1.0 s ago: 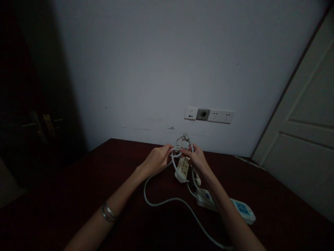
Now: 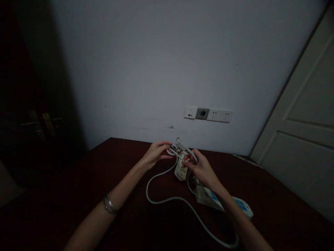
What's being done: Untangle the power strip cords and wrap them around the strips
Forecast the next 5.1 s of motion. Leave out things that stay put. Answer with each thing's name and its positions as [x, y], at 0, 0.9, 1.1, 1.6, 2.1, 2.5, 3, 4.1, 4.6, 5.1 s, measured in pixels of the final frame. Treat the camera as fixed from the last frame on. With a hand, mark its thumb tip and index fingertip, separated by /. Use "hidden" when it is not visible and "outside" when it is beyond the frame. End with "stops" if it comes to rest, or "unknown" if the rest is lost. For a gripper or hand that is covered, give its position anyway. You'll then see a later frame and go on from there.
white power strip with blue sockets and grey cord: [219, 201] [218, 199] [218, 199] [229, 204] [225, 202] stops
left hand: [170, 147]/[172, 145] [173, 151]/[170, 152] [175, 150]/[173, 157] [169, 149]/[173, 150] [172, 151]/[172, 150] [174, 150]/[175, 146] [167, 154]/[168, 147] [175, 151]/[173, 148] [180, 161]/[182, 158] [177, 158]/[180, 156]
right hand: [182, 161]/[187, 159] [187, 153]/[194, 153] [185, 153]/[191, 153] [193, 150]/[195, 164] [183, 171]/[177, 175] [186, 164]/[186, 172] unknown

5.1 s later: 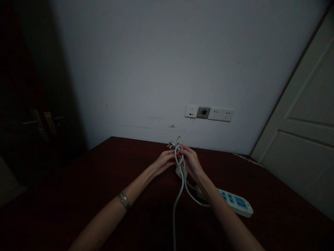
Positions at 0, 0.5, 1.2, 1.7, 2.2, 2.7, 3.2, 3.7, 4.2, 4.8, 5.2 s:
left hand: [179, 156]/[181, 155] [171, 139]/[171, 141] [115, 55]/[121, 58] unknown

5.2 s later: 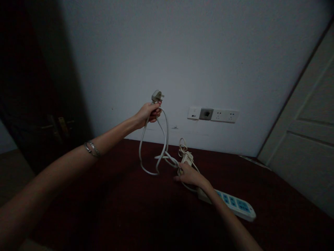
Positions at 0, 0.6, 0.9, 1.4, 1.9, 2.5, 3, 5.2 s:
left hand: [162, 103]/[156, 111] [166, 111]/[160, 119] [161, 113]/[154, 120] [154, 116]/[149, 121] [144, 118]/[139, 123] [150, 128]/[150, 127] [153, 126]/[151, 128] unknown
right hand: [176, 180]/[175, 171] [166, 163]/[173, 146] [170, 160]/[170, 164] [173, 167]/[175, 171] [177, 164]/[178, 169] [188, 174]/[185, 174] [187, 180]/[184, 180] [175, 173]/[170, 168]

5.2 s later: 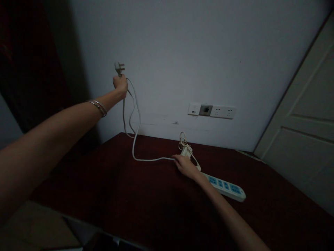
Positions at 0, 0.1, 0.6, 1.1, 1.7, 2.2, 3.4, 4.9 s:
white power strip with blue sockets and grey cord: [221, 186] [221, 186] [217, 187] [217, 189] [213, 189] [214, 189] [221, 203] [208, 153]
right hand: [175, 161]/[171, 157] [174, 162]/[170, 156] [189, 148]/[186, 142] [195, 158]/[191, 152] [190, 169]/[187, 163] [187, 172]/[182, 166] [190, 107]/[189, 115] [277, 118]/[258, 111]

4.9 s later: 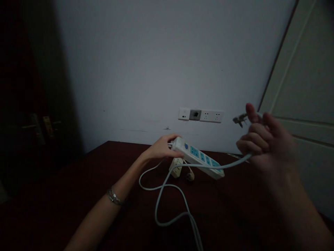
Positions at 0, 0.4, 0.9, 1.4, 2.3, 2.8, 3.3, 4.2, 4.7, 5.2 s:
white power strip with blue sockets and grey cord: [198, 158] [175, 132] [182, 124] [165, 114] [172, 143] [173, 153] [173, 150] [164, 150] [165, 145] [162, 147]
left hand: [182, 156]/[183, 143] [155, 132]/[156, 124] [155, 125]/[157, 120] [147, 121]/[145, 117] [158, 142]/[160, 132] [158, 129]/[166, 132] [175, 143]/[179, 142] [169, 147]/[172, 145] [169, 146]/[171, 142] [161, 147]/[169, 145]
right hand: [261, 116]/[243, 110] [214, 138]/[208, 132] [191, 152]/[189, 137] [169, 159]/[163, 165] [186, 143]/[183, 143] [178, 142]/[178, 148] [183, 139]/[181, 147] [195, 140]/[194, 146] [190, 146]/[192, 150] [194, 147]/[198, 153]

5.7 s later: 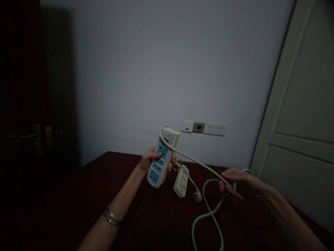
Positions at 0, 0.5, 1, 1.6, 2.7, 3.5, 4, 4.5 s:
white power strip with blue sockets and grey cord: [163, 158] [157, 158] [179, 195] [172, 186] [167, 162] [174, 171] [175, 176] [177, 178]
left hand: [161, 155]/[170, 154] [152, 154]/[163, 155] [180, 199]/[191, 203] [179, 189]/[187, 178] [169, 151]/[174, 150] [174, 164]/[181, 159] [182, 166]/[186, 161] [178, 153]/[186, 166]
right hand: [219, 173]/[221, 192] [236, 161]/[237, 168] [206, 143]/[208, 148] [188, 132]/[187, 138] [202, 161]/[200, 165] [195, 158]/[194, 159] [193, 159]/[191, 158] [198, 157]/[193, 155]

